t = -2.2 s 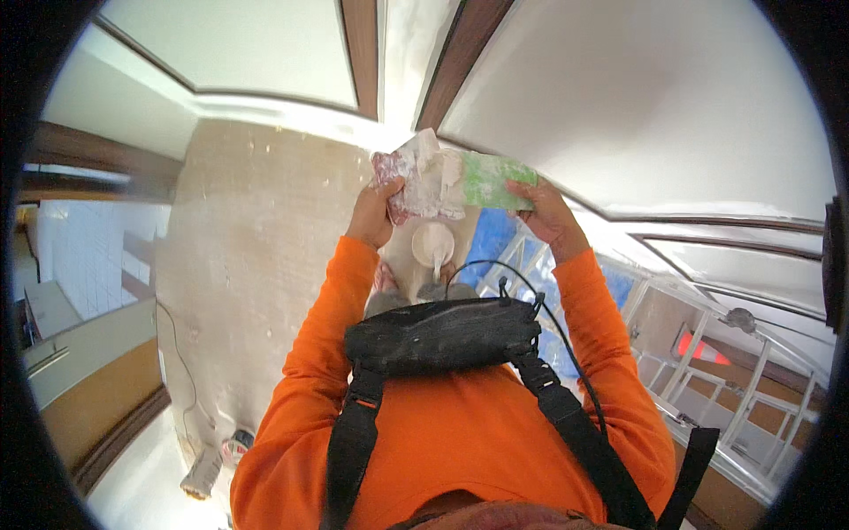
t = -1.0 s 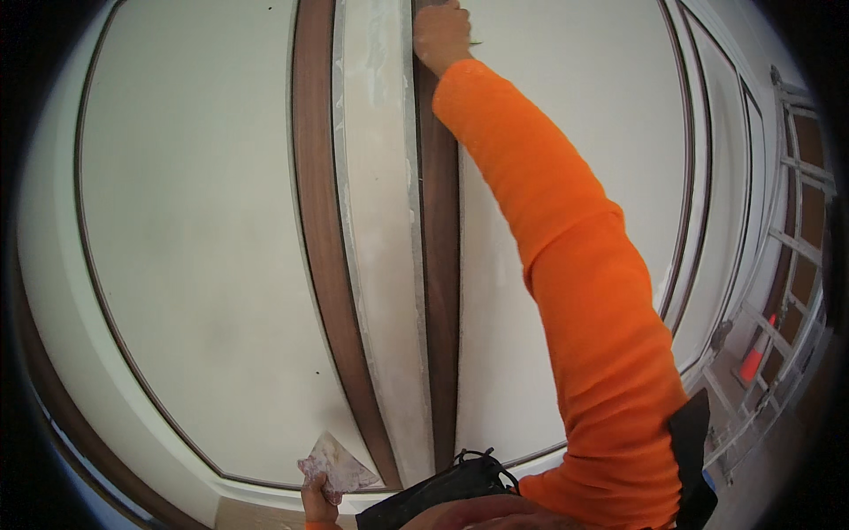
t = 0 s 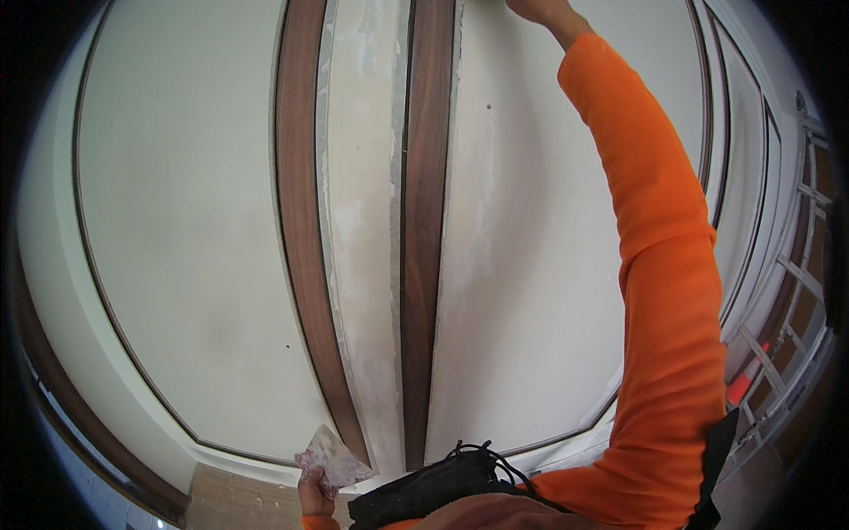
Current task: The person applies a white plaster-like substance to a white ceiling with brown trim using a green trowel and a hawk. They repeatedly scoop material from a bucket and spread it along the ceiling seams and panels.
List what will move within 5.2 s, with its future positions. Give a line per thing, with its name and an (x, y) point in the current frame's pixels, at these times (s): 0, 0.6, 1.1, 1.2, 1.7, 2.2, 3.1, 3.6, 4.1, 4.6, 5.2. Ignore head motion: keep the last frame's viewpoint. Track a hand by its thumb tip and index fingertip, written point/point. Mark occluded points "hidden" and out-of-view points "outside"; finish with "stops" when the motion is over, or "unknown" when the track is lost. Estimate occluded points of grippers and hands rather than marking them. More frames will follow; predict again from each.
green plastic putty scraper: (497, 20) (504, 47) (471, 48) (497, 42) hidden hidden (471, 61) (435, 111) (435, 146) (410, 221) (411, 209)
plaster-covered red and white scraper: hidden hidden (342, 478) (338, 479) (338, 488) hidden hidden (332, 479) (326, 475) (323, 468) (325, 466)
right hand: outside (529, 57)/(513, 41) (488, 64)/(485, 53) (524, 54)/(519, 41) (441, 12)/(445, 15) (523, 9)/(509, 5) (498, 73)/(480, 59) (458, 103)/(453, 83) (457, 125)/(447, 121) (421, 206)/(402, 173) (420, 198)/(406, 179)

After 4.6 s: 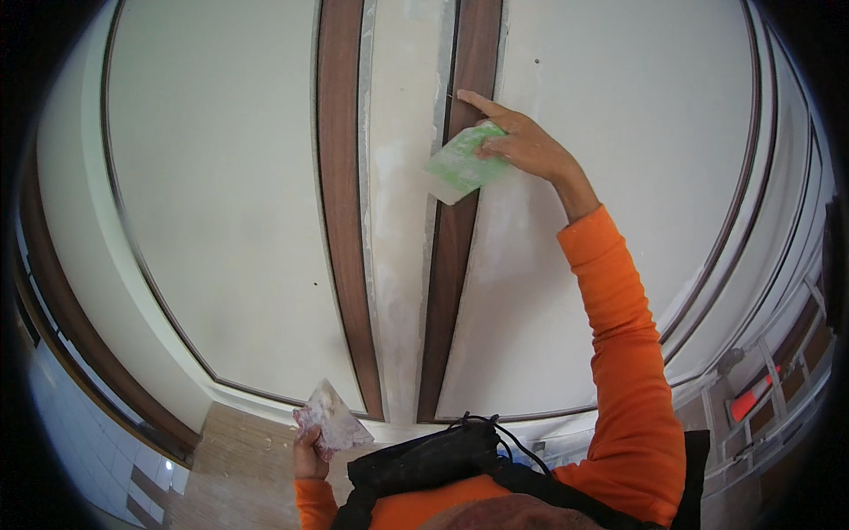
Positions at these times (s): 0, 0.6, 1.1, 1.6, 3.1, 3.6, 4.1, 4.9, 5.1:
green plastic putty scraper: (467, 163) (470, 149) outside hidden (549, 82) (577, 44) (495, 58) (517, 115) (525, 95)
left hand: (317, 429)/(317, 412) (321, 435)/(318, 419) (329, 414)/(328, 396) (324, 417)/(322, 397) stops
right hand: (482, 148)/(463, 109) (482, 138)/(467, 115) outside outside (565, 101)/(554, 77) (571, 36)/(582, 39) (485, 84)/(492, 76) (543, 127)/(526, 112) (550, 112)/(537, 94)

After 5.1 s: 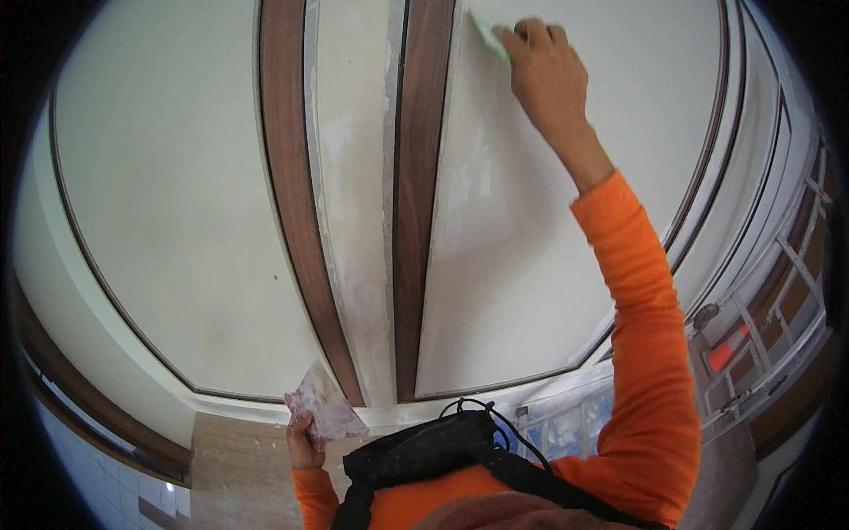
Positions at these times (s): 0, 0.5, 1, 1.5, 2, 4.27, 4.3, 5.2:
green plastic putty scraper: (490, 36) (531, 9) (482, 81) (500, 57) (459, 154) (413, 290) (421, 254) outside
plaster-covered red and white scraper: (324, 405) (324, 406) (323, 406) (318, 407) (325, 405) (337, 369) (330, 364) (289, 355)
left hand: (308, 418)/(309, 398) (309, 417)/(311, 398) (305, 415)/(308, 397) (302, 418)/(303, 401) (307, 415)/(308, 396) (317, 369)/(316, 356) (312, 370)/(310, 356) (271, 361)/(267, 349)
right hand: (519, 52)/(503, 34) outside (510, 83)/(489, 66) (522, 78)/(507, 49) (477, 170)/(458, 145) (435, 285)/(430, 278) (441, 253)/(437, 244) outside

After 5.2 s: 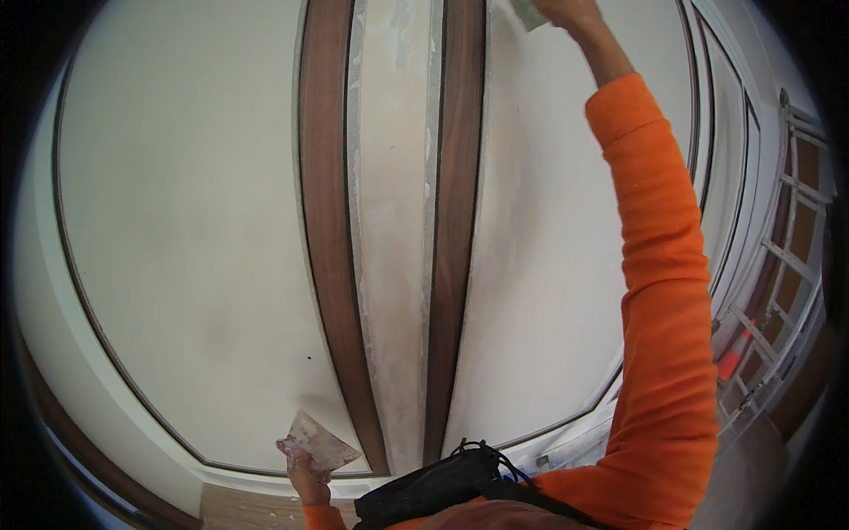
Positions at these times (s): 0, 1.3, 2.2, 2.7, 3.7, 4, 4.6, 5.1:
green plastic putty scraper: (527, 12) (519, 58) (532, 125) (378, 402) outside outside (508, 4) (503, 10)
plaster-covered red and white scraper: (318, 444) (339, 445) (337, 443) (324, 417) (329, 430) (331, 428) (335, 430) (326, 436)
left hand: (299, 451)/(292, 438) (321, 450)/(317, 440) (314, 451)/(308, 433) (317, 428)/(313, 413) (310, 443)/(311, 425) (316, 437)/(310, 425) (321, 436)/(313, 425) (305, 445)/(302, 434)
right hand: outside (521, 53)/(518, 49) (548, 146)/(545, 121) (394, 408)/(382, 396) outside outside outside (524, 8)/(521, 5)

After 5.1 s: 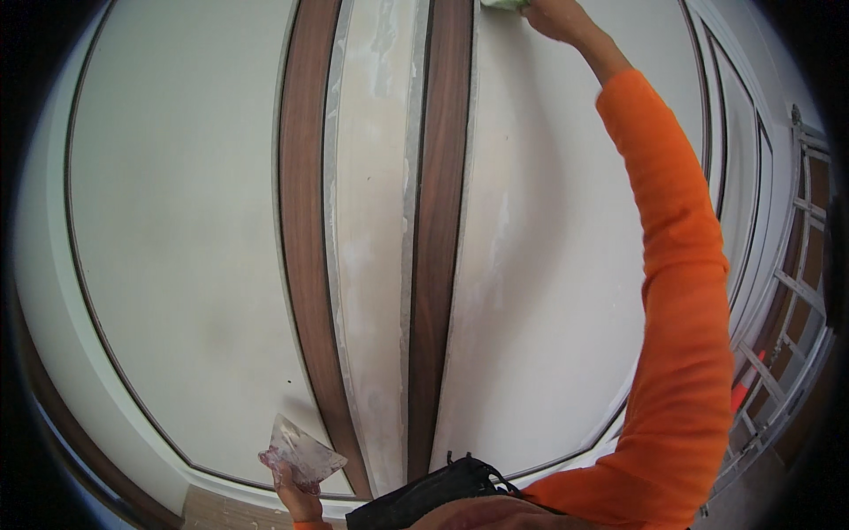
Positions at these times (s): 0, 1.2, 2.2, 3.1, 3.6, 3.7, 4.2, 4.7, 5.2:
green plastic putty scraper: (503, 4) hidden outside hidden hidden hidden hidden (554, 42) hidden
left hand: (278, 461)/(277, 449) (302, 466)/(296, 450) (303, 470)/(298, 454) (300, 477)/(297, 465) (289, 473)/(286, 458) (290, 473)/(287, 459) (295, 473)/(294, 459) stops
right hand: (525, 1)/outside outside outside outside outside outside outside (569, 49)/(565, 38) outside

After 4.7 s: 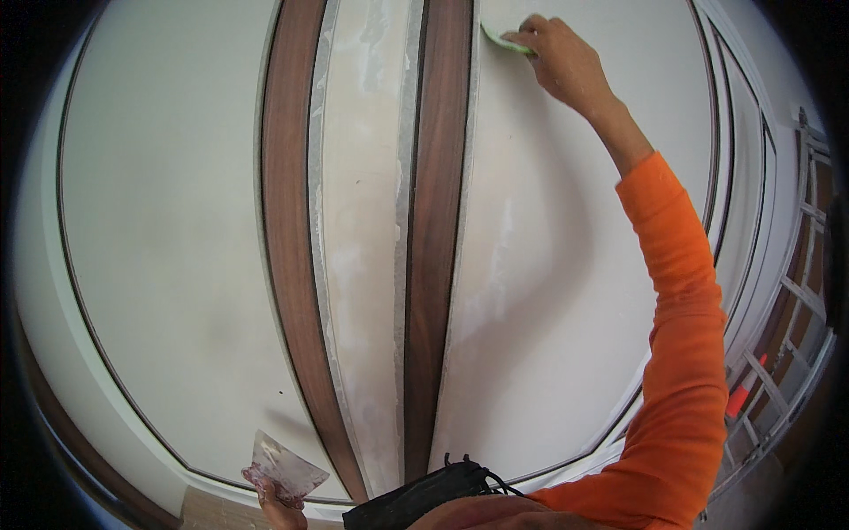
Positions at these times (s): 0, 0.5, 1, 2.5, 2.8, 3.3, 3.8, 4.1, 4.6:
green plastic putty scraper: (505, 41) hidden hidden hidden (448, 479) (314, 470) (328, 514) (394, 519) (433, 500)
plaster-covered red and white scraper: (284, 469) (284, 470) (287, 468) (283, 476) (309, 484) (292, 474) (287, 477) (306, 512) (325, 519)
left hand: (265, 479)/(267, 466) (266, 481)/(267, 468) (269, 480)/(269, 466) (256, 482)/(263, 472) (284, 485)/(294, 477) (280, 470)/(291, 466) (274, 466)/(287, 470) (292, 498)/(303, 502) (311, 508)/(319, 513)
right hand: (523, 47)/(518, 35) outside outside (450, 256)/(442, 238) (453, 493)/(455, 478) (326, 499)/(315, 474) (335, 522)/(339, 519) (393, 529)/(398, 527) (425, 509)/(430, 507)

